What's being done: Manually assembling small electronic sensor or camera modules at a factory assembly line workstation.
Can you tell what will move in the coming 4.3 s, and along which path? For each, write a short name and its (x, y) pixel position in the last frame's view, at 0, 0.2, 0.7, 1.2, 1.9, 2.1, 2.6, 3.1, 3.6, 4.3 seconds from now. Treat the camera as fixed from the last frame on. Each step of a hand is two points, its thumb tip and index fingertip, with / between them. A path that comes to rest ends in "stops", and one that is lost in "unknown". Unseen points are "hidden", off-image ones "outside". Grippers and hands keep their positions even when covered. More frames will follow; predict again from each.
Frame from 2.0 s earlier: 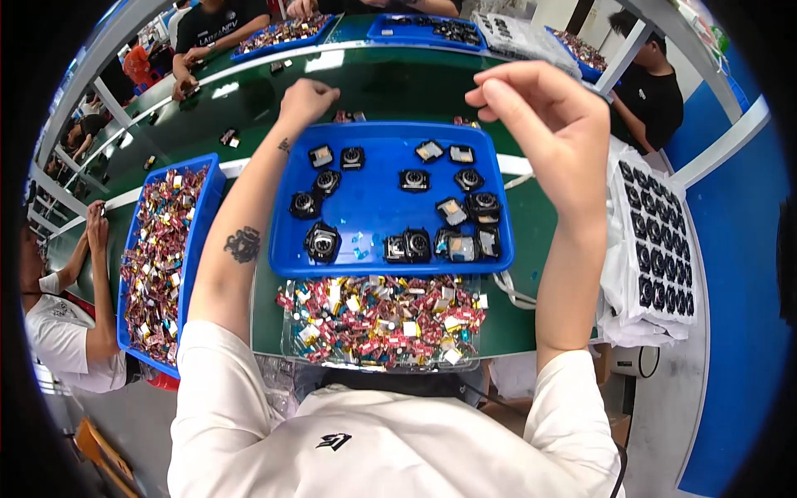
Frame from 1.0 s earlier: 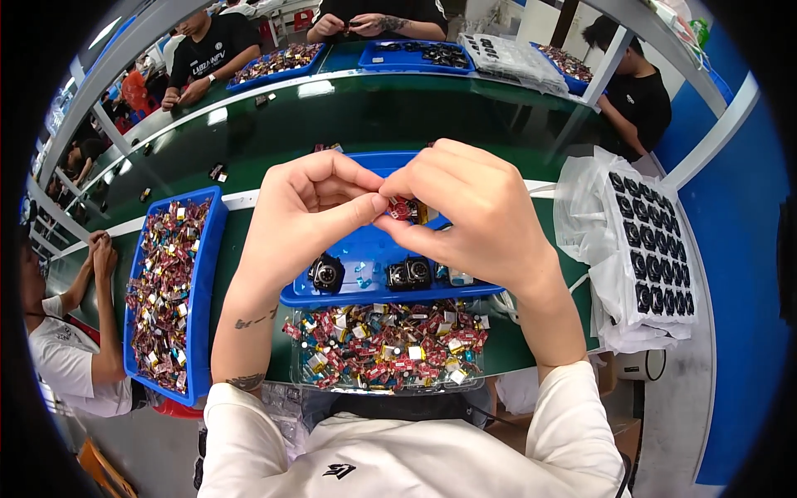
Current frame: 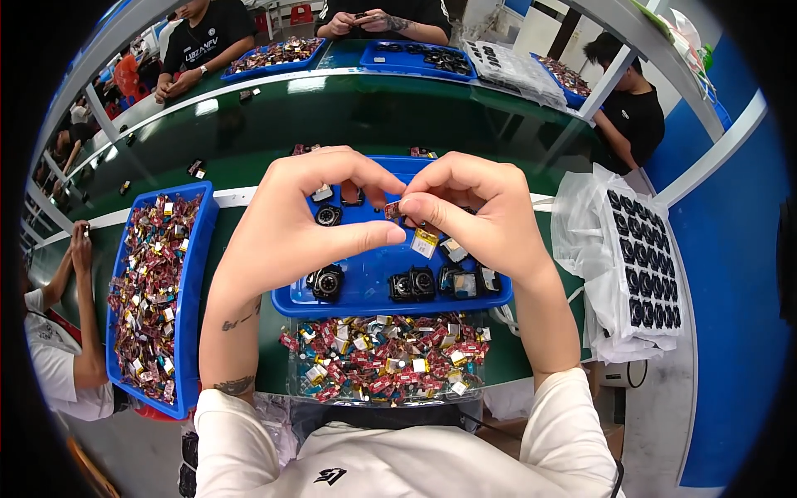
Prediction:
red circuit board with battery: (401, 212) (403, 208) (369, 189) (358, 188) (351, 186) (363, 189) (347, 180) (355, 187) stops
black camera housing: (416, 217) (416, 217) (416, 217) (416, 217) (416, 217) (416, 217) (423, 216) (402, 191) (394, 184) (394, 183)
left hand: (388, 211)/(384, 197) (386, 219)/(376, 198) (370, 202)/(353, 196) (389, 196)/(387, 187) (387, 189)/(382, 194) (397, 196)/(393, 198) (388, 187)/(387, 186) (377, 181)/(378, 181) (379, 179)/(381, 177) (376, 175)/(375, 175)
right hand: (412, 201)/(412, 193) (417, 200)/(412, 192) (416, 198)/(407, 177) (428, 178)/(425, 178) (422, 182)/(415, 184) (418, 191)/(412, 197) (417, 238)/(400, 207) (407, 207)/(395, 181) (399, 183)/(387, 156) (395, 185)/(386, 160)

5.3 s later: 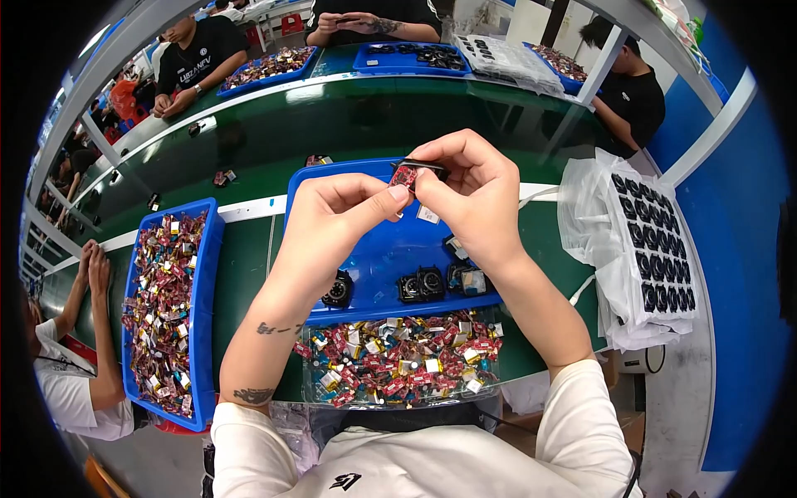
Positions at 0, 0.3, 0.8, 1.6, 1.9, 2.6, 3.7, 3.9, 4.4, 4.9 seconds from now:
red circuit board with battery: (403, 178) (402, 171) (404, 169) (412, 154) stops
black camera housing: (422, 169) (421, 170) (411, 164) (411, 155) stops
red circuit board with battery: hidden hidden hidden hidden hidden (338, 250) (361, 199) (346, 194) (368, 191) (371, 195)
left hand: (404, 192)/(405, 202) (401, 181)/(405, 190) (403, 178)/(398, 208) (305, 118)/(323, 140) (347, 133)/(350, 163) (349, 193)/(360, 195) (363, 210)/(358, 199) (362, 198)/(359, 191) (392, 195)/(392, 194) (392, 194)/(392, 197)
right hand: (414, 174)/(418, 160) (412, 175)/(421, 158) (410, 163)/(403, 149) (365, 249)/(355, 236) (335, 343)/(328, 327) (345, 251)/(341, 247) (394, 193)/(390, 191) (388, 192)/(377, 173) (430, 180)/(425, 181) (416, 182)/(419, 193)

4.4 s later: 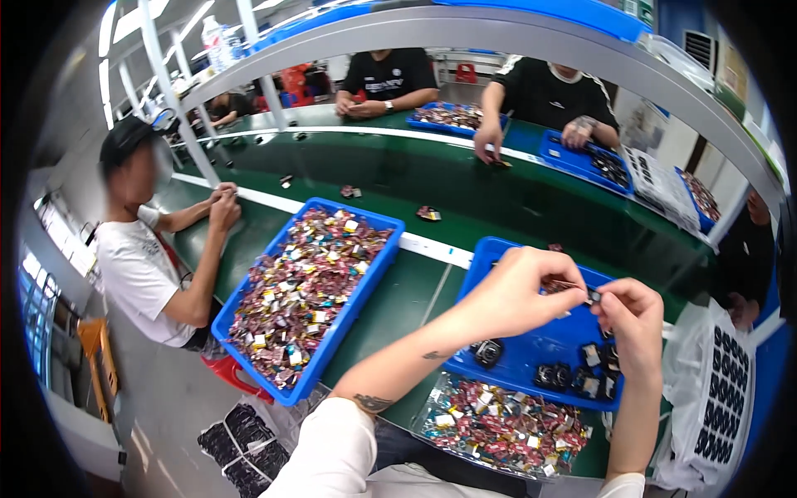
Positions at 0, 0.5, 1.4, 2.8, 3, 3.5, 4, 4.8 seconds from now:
red circuit board with battery: (560, 285) (563, 288) (539, 264) (540, 264) (531, 263) (533, 269) (534, 270) (555, 273)
black camera housing: (560, 376) (560, 376) (560, 376) (557, 322) (569, 289) (574, 282) (571, 285) (582, 283)
left hand: (582, 297)/(578, 295) (581, 296)/(576, 296) (577, 286)/(573, 286) (576, 286)/(573, 284) (569, 278)/(564, 278) (560, 279)/(557, 276) (561, 277)/(556, 275) (573, 283)/(573, 275)
right hand: (606, 295)/(599, 292) (598, 293)/(593, 301) (572, 296)/(577, 303) (558, 347)/(554, 312) (558, 311)/(571, 267) (573, 289)/(581, 262) (577, 285)/(578, 268) (593, 277)/(594, 268)

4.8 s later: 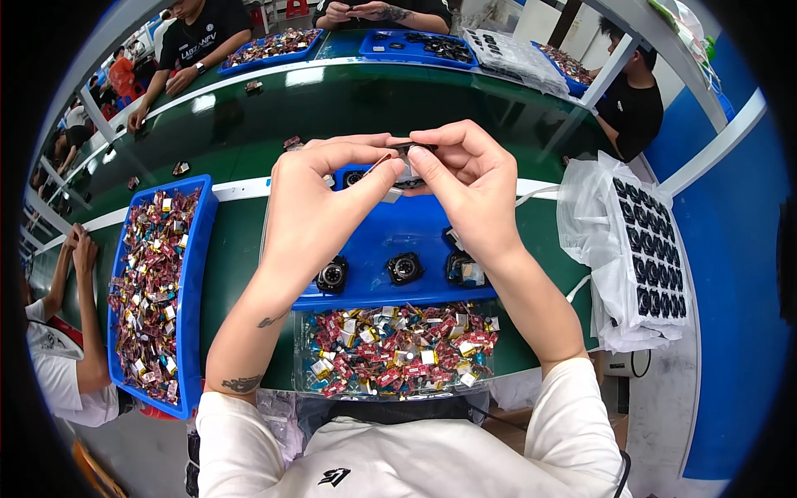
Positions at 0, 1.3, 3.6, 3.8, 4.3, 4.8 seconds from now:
red circuit board with battery: (377, 164) (447, 106) (359, 142) stops
black camera housing: (408, 164) (450, 104) (359, 145) stops
red circuit board with battery: hidden hidden hidden hidden (404, 220) (388, 210)
left hand: (389, 167)/(389, 158) (300, 92)/(295, 115) unknown
right hand: (415, 152)/(414, 140) (443, 100)/(444, 94) (495, 402)/(518, 378) (431, 313)/(438, 298) (413, 238)/(393, 221) (404, 221)/(411, 205)

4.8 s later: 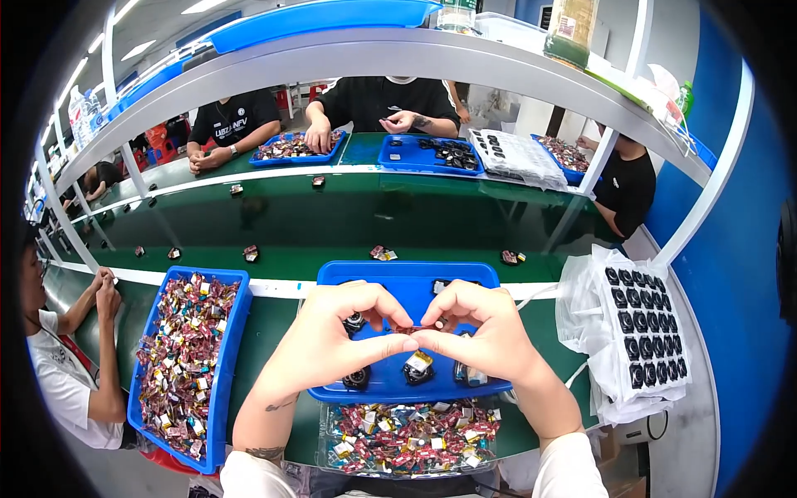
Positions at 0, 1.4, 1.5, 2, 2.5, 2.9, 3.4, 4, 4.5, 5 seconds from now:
red circuit board with battery: (406, 330) (414, 310) (411, 310) (395, 291) (340, 284) (361, 275) (345, 280) (343, 287) (342, 300) (346, 281)
left hand: (408, 339)/(401, 323) (435, 322)/(425, 316) (432, 321)/(422, 316) (416, 295)/(407, 292) (370, 286)/(368, 284) (384, 279)/(380, 279) (373, 284)/(371, 279) (373, 290)/(373, 286) (372, 304)/(369, 299) (375, 288)/(373, 281)
right hand: (418, 338)/(424, 325) (448, 313)/(457, 310) (443, 312)/(454, 310) (482, 294)/(494, 297) (595, 281)/(591, 254) (690, 253)/(674, 216) (726, 312)/(716, 280) (767, 341)/(765, 302) (730, 370)/(736, 333) (650, 393)/(651, 357)

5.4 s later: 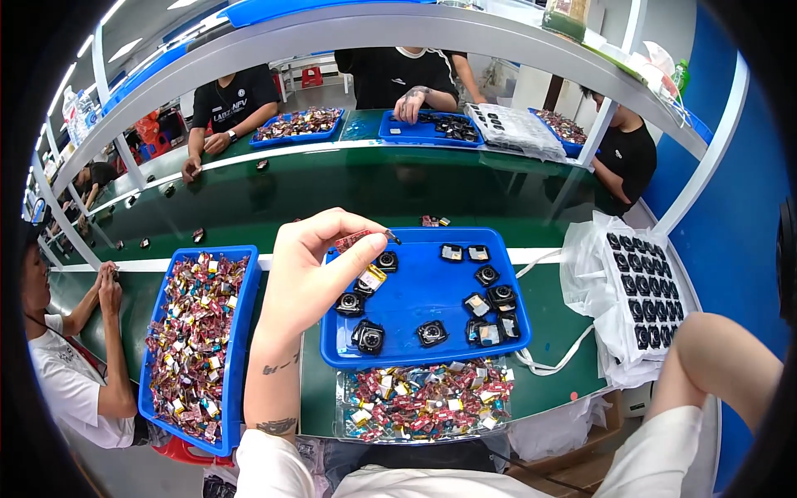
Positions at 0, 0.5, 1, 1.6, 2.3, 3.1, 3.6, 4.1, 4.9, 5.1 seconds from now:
red circuit board with battery: (352, 239) (355, 247) (372, 268) (377, 265) (428, 254) (446, 217) (460, 219) (475, 222) stops
black camera housing: (431, 334) (421, 327) (412, 247) (416, 257) (439, 247) (450, 214) (463, 219) (475, 224) stops
left hand: (382, 240)/(381, 236) (384, 248)/(383, 242) (399, 260)/(395, 257) (403, 258)/(399, 254) (414, 265)/(409, 260) (393, 229)/(377, 246) (384, 215)/(377, 250) (405, 236)/(394, 260) (417, 277)/(416, 276) (419, 290)/(414, 291)
right hand: (643, 330)/(639, 284) (433, 336)/(413, 315) (412, 255)/(400, 236) (413, 266)/(402, 236) (436, 247)/(429, 229) (454, 212)/(451, 204) (500, 214)/(503, 213) (410, 373)/(401, 366) (436, 286)/(448, 255) (440, 296)/(446, 279)

